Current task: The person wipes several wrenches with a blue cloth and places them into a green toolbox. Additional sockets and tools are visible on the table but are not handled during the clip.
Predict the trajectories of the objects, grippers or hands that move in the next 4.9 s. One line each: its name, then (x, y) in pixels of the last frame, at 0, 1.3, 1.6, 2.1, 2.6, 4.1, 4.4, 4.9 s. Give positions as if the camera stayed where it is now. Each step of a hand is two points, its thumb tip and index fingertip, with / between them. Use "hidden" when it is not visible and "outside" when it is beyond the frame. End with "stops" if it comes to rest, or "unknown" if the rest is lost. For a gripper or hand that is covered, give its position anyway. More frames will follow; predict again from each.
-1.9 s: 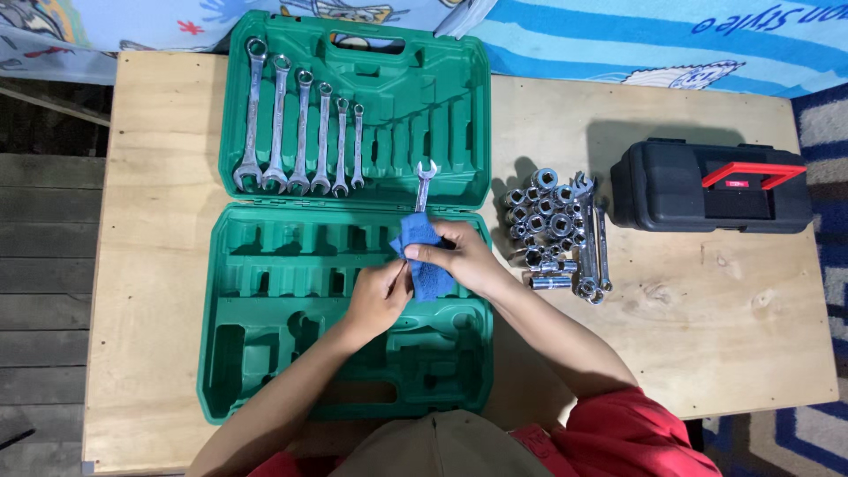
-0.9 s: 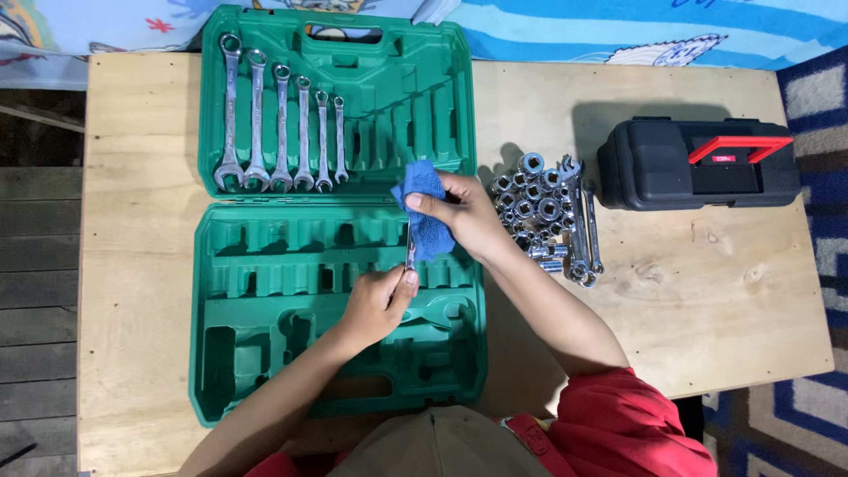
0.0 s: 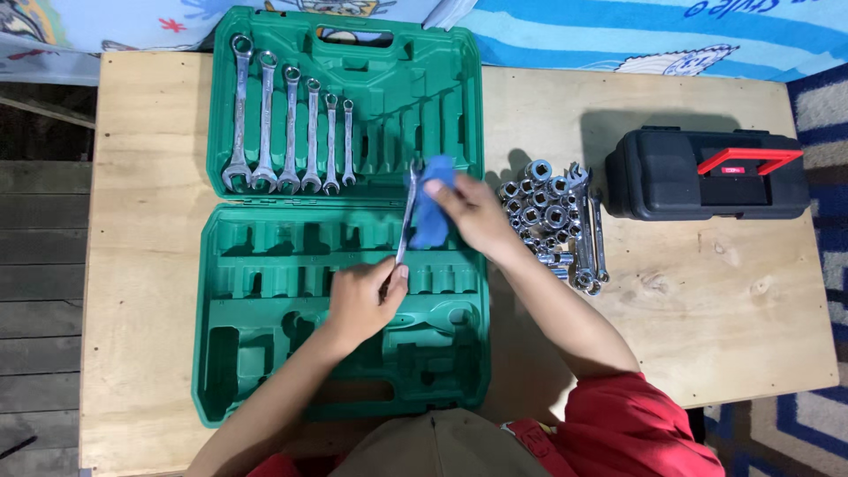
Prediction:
blue cloth: (432, 203) (636, 293) (633, 276) (619, 271) (616, 261) (520, 295) (462, 272) (414, 193)
silver combination wrench: (407, 220) (624, 278) (618, 259) (597, 249) (592, 243) hidden hidden hidden
left hand: (406, 273)/(394, 282) (601, 310)/(593, 297) (614, 304)/(607, 290) (597, 315)/(587, 297) (589, 311)/(595, 276) (463, 302)/(463, 285) (383, 296)/(384, 279) (322, 213)/(325, 191)
right hand: (429, 187)/(424, 188) (622, 291)/(635, 269) (624, 264)/(638, 245) (604, 260)/(602, 253) (601, 250)/(606, 246) (503, 292)/(496, 274) (442, 277)/(440, 247) (398, 200)/(391, 162)

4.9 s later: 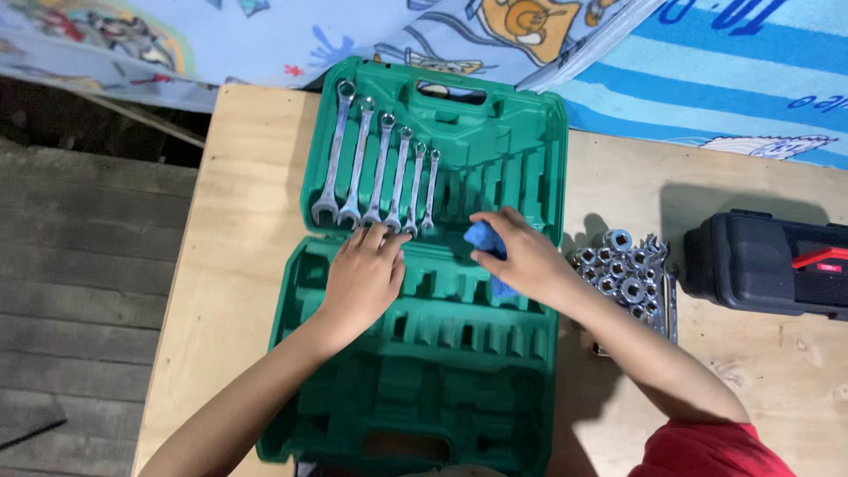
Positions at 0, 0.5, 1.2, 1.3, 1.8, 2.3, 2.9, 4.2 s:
blue cloth: (490, 252) (469, 177) (438, 170) (438, 170) (445, 168) (485, 147) (512, 262) (508, 289)
silver combination wrench: (432, 191) (432, 191) (432, 191) (432, 191) (433, 190) (429, 197) (477, 269) (487, 299)
left hand: (399, 256)/(405, 236) (424, 226)/(425, 194) (425, 232)/(419, 195) (425, 233)/(419, 195) (433, 229)/(424, 206) (428, 216)/(425, 209) (465, 295)/(461, 286) (489, 323)/(477, 306)
right hand: (474, 256)/(473, 218) (456, 174)/(452, 148) (425, 157)/(446, 146) (425, 156)/(445, 149) (425, 157)/(435, 144) (488, 129)/(480, 105) (502, 244)/(488, 222) (506, 266)/(512, 249)

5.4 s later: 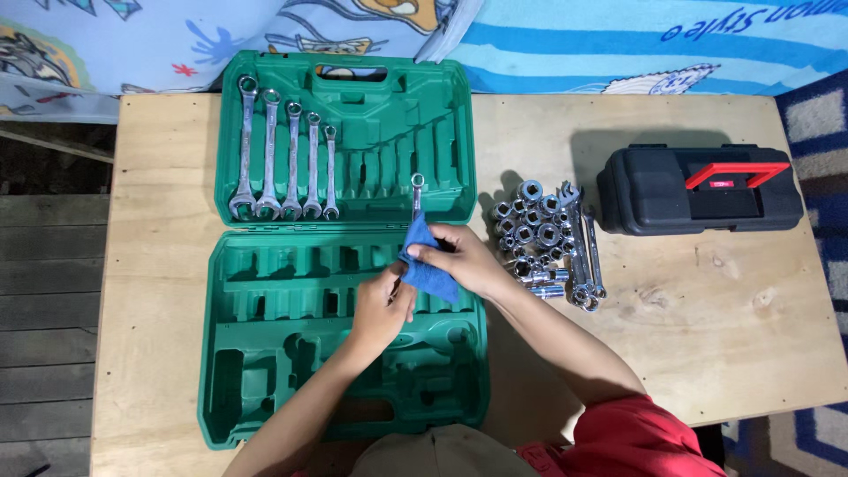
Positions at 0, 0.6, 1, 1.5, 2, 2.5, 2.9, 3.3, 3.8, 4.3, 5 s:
blue cloth: (427, 261) (422, 260) (434, 229) (426, 255) (421, 262) (452, 225) (426, 260) (436, 230) (424, 265) (418, 263) (419, 228)
silver combination wrench: (413, 228) (407, 227) (425, 239) (412, 227) (403, 233) (442, 235) (419, 225) (429, 237) (415, 226) (409, 223) (410, 264)
left hand: (412, 278)/(419, 275) (410, 275)/(414, 278) (422, 280)/(427, 286) (413, 274)/(416, 273) (415, 279)/(412, 282) (429, 283)/(447, 282) (414, 275)/(412, 279) (429, 281)/(425, 287) (413, 278)/(406, 278) (406, 275)/(402, 273) (409, 274)/(413, 266)
right hand: (414, 253)/(410, 253) (408, 251)/(406, 252) (426, 207)/(421, 207) (414, 242)/(412, 242) (406, 257)/(404, 254) (448, 206)/(438, 204) (421, 254)/(414, 243) (429, 204)/(428, 208) (410, 246)/(409, 245) (405, 246)/(405, 247) (430, 247)/(406, 234)

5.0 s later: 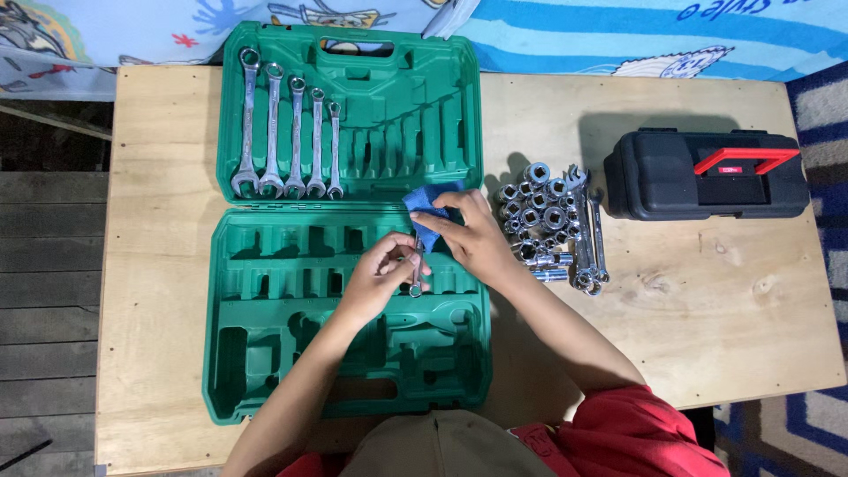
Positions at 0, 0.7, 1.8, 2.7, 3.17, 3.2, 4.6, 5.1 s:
blue cloth: (428, 212) (433, 220) (442, 233) (447, 241) (444, 243) (444, 243) (440, 252) (423, 245)
silver combination wrench: (417, 249) (431, 248) (434, 255) (435, 261) (438, 265) (438, 265) (429, 270) (428, 273)
left hand: (416, 259)/(420, 251) (431, 266)/(429, 252) (436, 277)/(433, 266) (435, 279)/(435, 277) (447, 281)/(437, 281) (447, 281)/(437, 281) (437, 285)/(428, 284) (438, 285)/(425, 280)
right hand: (438, 232)/(415, 218) (431, 220)/(431, 218) (433, 215)/(430, 215) (447, 215)/(437, 206) (436, 211)/(436, 223) (436, 210)/(436, 223) (423, 228)/(428, 232) (412, 233)/(429, 222)

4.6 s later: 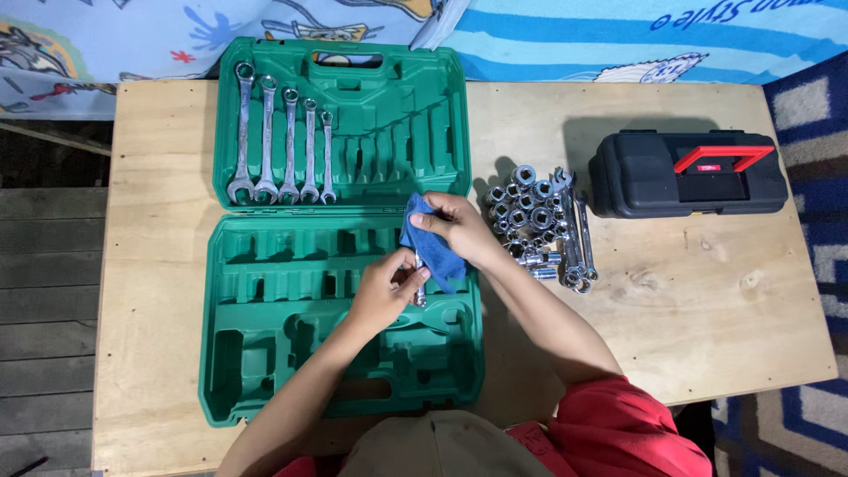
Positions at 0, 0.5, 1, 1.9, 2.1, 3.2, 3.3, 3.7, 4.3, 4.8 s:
blue cloth: (429, 241) (412, 235) (434, 243) (538, 308) (577, 305) (610, 264) (608, 264) (608, 261) (625, 286) (602, 294)
silver combination wrench: (419, 258) (419, 261) (419, 257) (519, 265) (565, 257) (594, 227) (592, 227) (594, 226) (592, 227) hidden
left hand: (427, 273)/(419, 273) (428, 274)/(416, 270) (427, 274)/(416, 275) (525, 265)/(515, 243) (569, 247)/(557, 238) (585, 292)/(574, 248) (582, 295)/(576, 249) (578, 293)/(577, 244) (570, 296)/(570, 251) (547, 299)/(549, 254)
right hand: (412, 219)/(417, 223) (402, 224)/(418, 213) (418, 220)/(416, 216) (532, 294)/(534, 276) (571, 284)/(573, 269) (597, 245)/(600, 223) (596, 243)/(599, 223) (598, 246)/(599, 217) (601, 257)/(593, 230) (589, 282)/(580, 266)

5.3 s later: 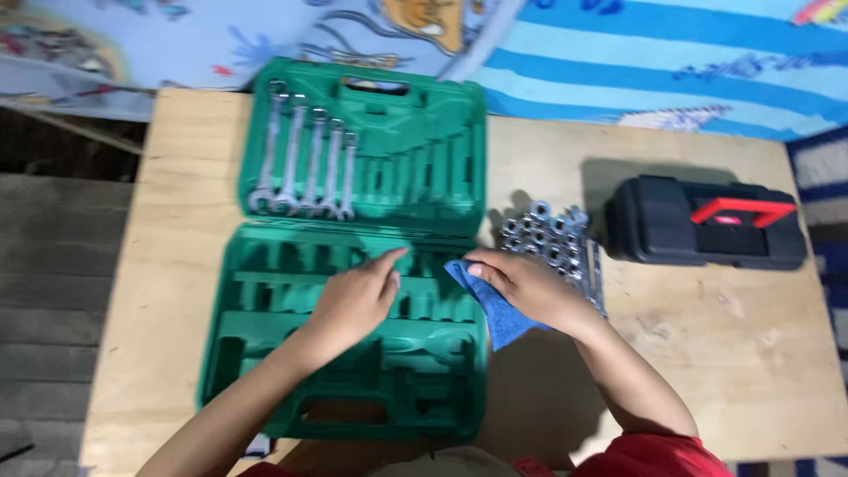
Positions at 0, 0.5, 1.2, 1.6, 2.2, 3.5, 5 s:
blue cloth: (496, 305) (418, 241) (392, 162) (382, 156) (380, 148) (454, 210) (423, 251)
silver combination wrench: (348, 176) (348, 176) (348, 176) (348, 176) (351, 155) (387, 250) (405, 244)
left hand: (397, 277)/(401, 249) (326, 224)/(331, 204) (344, 184)/(346, 159) (345, 180)/(340, 147) (352, 178)/(345, 169) (382, 275)/(375, 273) (403, 266)/(410, 255)
right hand: (467, 272)/(460, 257) (388, 240)/(408, 212) (377, 145)/(381, 131) (350, 139)/(361, 126) (347, 124)/(355, 121) (411, 230)/(408, 224) (410, 225)/(412, 225)

